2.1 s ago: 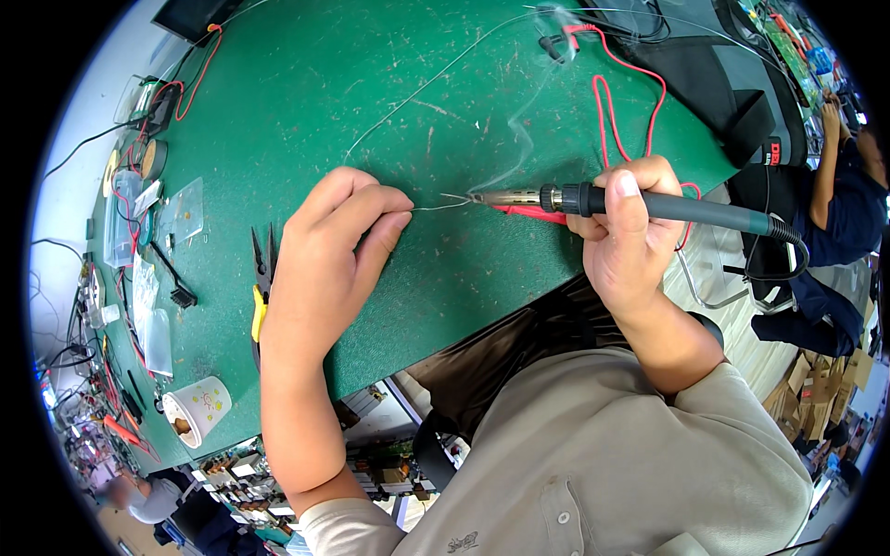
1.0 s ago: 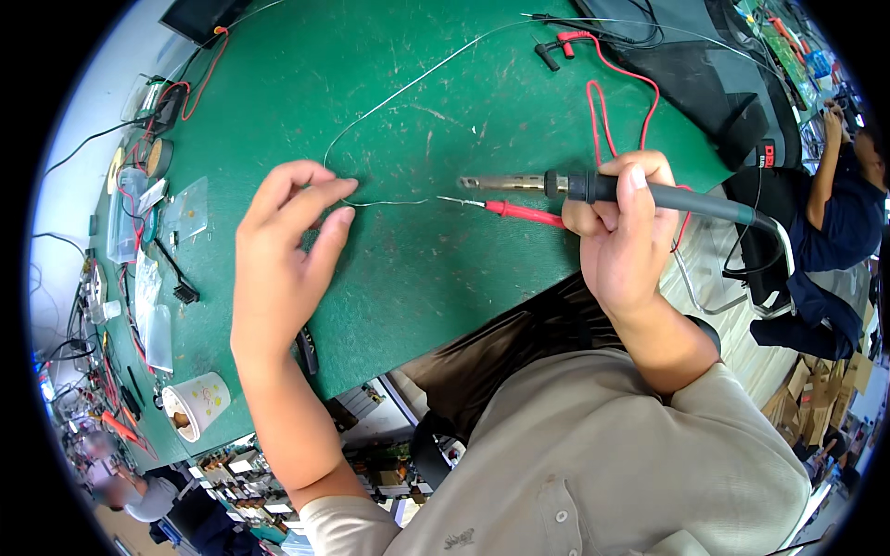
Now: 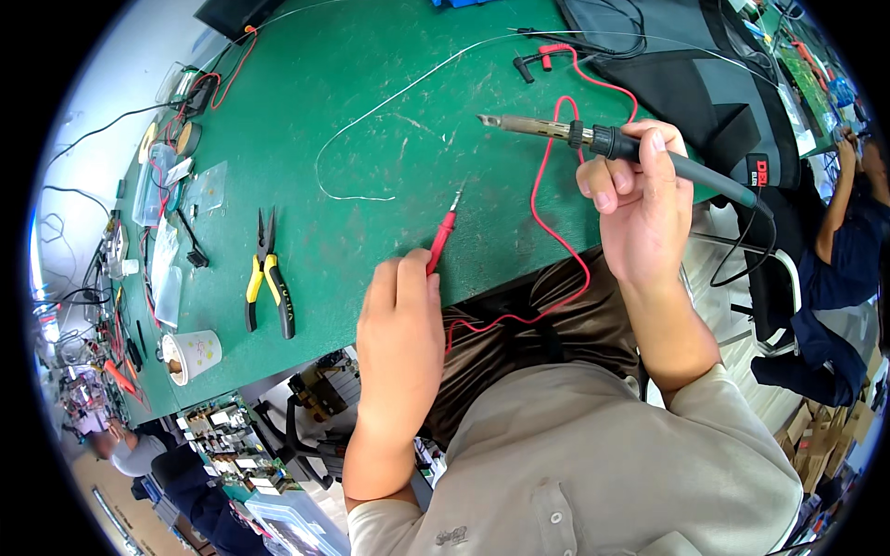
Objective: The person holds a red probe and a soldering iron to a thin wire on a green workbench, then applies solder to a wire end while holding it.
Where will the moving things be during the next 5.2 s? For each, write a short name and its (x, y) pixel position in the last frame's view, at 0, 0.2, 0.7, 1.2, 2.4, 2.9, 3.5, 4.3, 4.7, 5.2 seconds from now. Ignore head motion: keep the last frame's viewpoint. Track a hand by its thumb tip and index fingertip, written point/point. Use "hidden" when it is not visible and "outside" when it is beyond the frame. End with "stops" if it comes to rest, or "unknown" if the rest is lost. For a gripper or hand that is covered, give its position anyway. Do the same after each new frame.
soldering iron: (626, 146) (589, 150) (573, 168) (568, 179) stops
left hand: (429, 277)/(427, 260) (410, 283)/(408, 262) stops
right hand: (659, 131)/(635, 135) (610, 135)/(592, 140) (573, 154)/(571, 163) (560, 169)/(565, 174) (553, 165)/(558, 174) stops

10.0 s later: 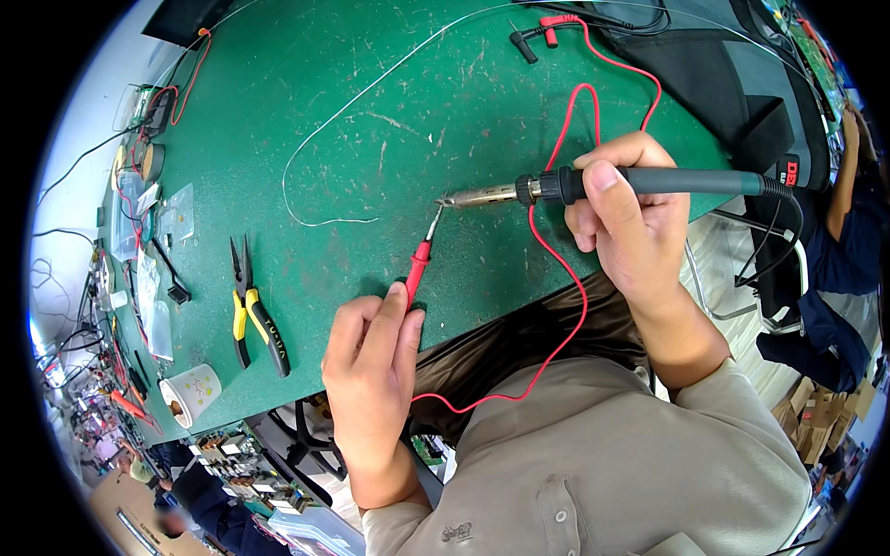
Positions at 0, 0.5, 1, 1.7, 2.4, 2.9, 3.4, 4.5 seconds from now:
soldering iron: (597, 182) (595, 184) (595, 183) (568, 192) (566, 191) (570, 187) (589, 181) (572, 188)
right hand: (590, 169)/(590, 178) (590, 170)/(589, 178) (590, 170)/(590, 178) (553, 190)/(555, 185) (550, 187)/(553, 186) (555, 182)/(557, 182) (578, 171)/(576, 171) (560, 183)/(563, 183)

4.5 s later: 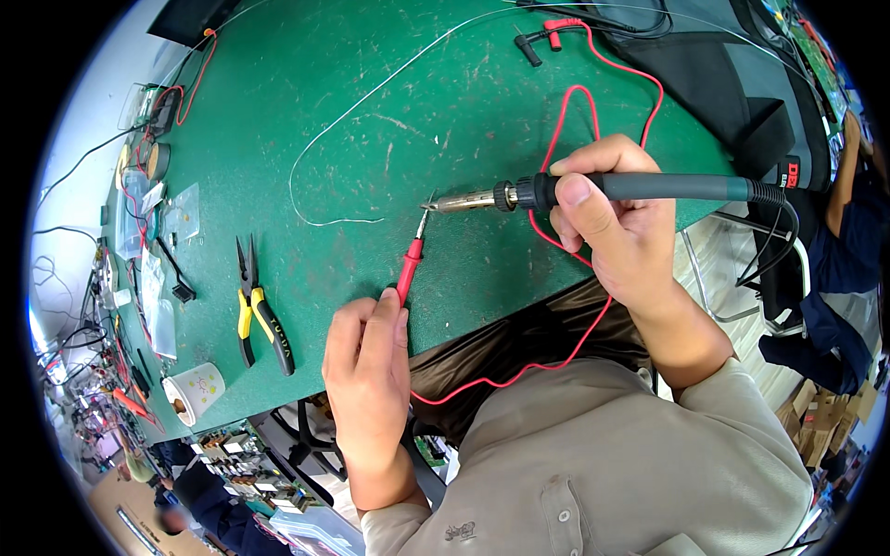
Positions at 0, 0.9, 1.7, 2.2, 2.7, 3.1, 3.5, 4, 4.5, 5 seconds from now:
soldering iron: (576, 189) (571, 191) (591, 184) (617, 168) (626, 166) stops
red test probe with lead: (409, 271) (407, 269) (409, 271) (409, 276) (363, 292) (374, 299) (377, 305) (373, 307) (376, 308) (386, 313)
left hand: (398, 316)/(391, 295) (395, 316)/(388, 292) (397, 314)/(391, 297) (396, 311)/(388, 291) (377, 323)/(375, 290) (388, 332)/(380, 304) (390, 337)/(383, 316) (394, 334)/(378, 314) (403, 334)/(375, 310) (426, 341)/(381, 320)
right hand: (564, 185)/(567, 185) (556, 188)/(561, 186) (585, 174)/(582, 175) (635, 165)/(620, 151) (659, 168)/(634, 144) (662, 166)/(636, 143) (659, 164)/(633, 145) (663, 168)/(634, 145) stops

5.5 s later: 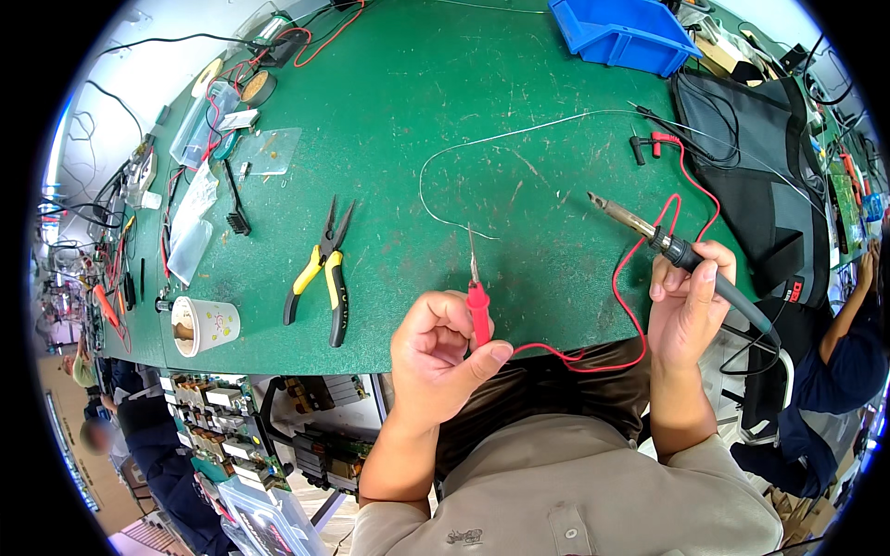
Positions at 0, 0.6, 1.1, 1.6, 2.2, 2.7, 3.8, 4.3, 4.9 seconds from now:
red test probe with lead: (480, 316) (480, 315) (485, 311) (488, 309) (487, 304) (486, 301) (408, 311) stops
left hand: (509, 351)/(469, 328) (507, 345)/(469, 326) (504, 345)/(473, 319) (497, 342)/(481, 311) (494, 338)/(485, 311) (485, 331)/(487, 303) (385, 328)/(379, 312) stops

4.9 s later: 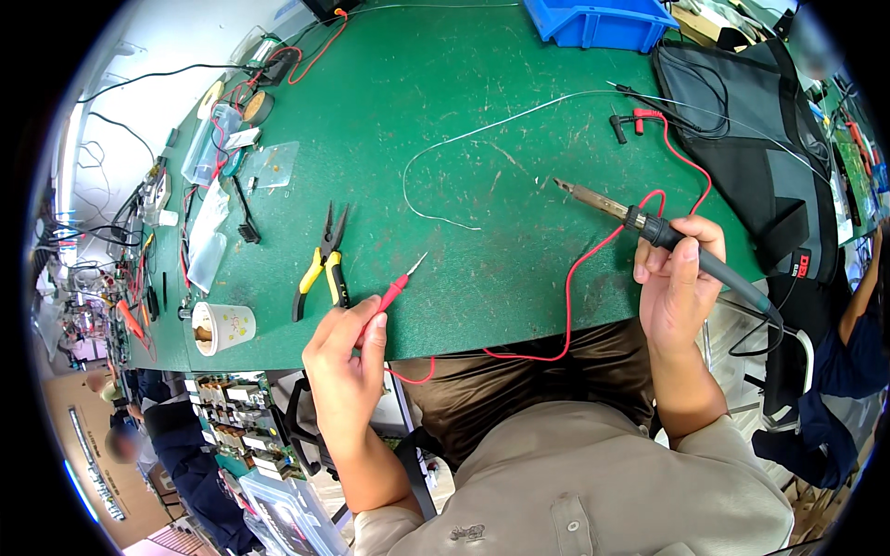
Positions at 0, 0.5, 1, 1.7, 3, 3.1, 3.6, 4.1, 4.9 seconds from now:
soldering iron: (672, 240) (670, 240) (679, 242) (785, 227) (816, 227) (817, 227) (799, 204) (743, 198) (789, 227)
red test probe with lead: (387, 299) (380, 294) (305, 252) (301, 152) (317, 144) stops
black test probe with lead: (642, 97) (642, 97) (642, 97) (642, 97) (621, 98) (623, 96) (589, 114) (576, 230) (563, 228)
left hand: (378, 316)/(374, 302) (373, 310)/(368, 300) (312, 281)/(307, 279) (288, 157)/(290, 142) (601, 93)/(608, 77) (603, 89)/(607, 76) (563, 122)/(551, 94) (563, 275)/(558, 251) (592, 106)/(591, 104)
right hand: (690, 244)/(677, 226) (685, 243)/(675, 226) (680, 243)/(680, 223) (787, 244)/(789, 214) (819, 252)/(817, 219) (821, 253)/(819, 218) (807, 237)/(801, 198) (746, 218)/(741, 183) (793, 247)/(791, 215)

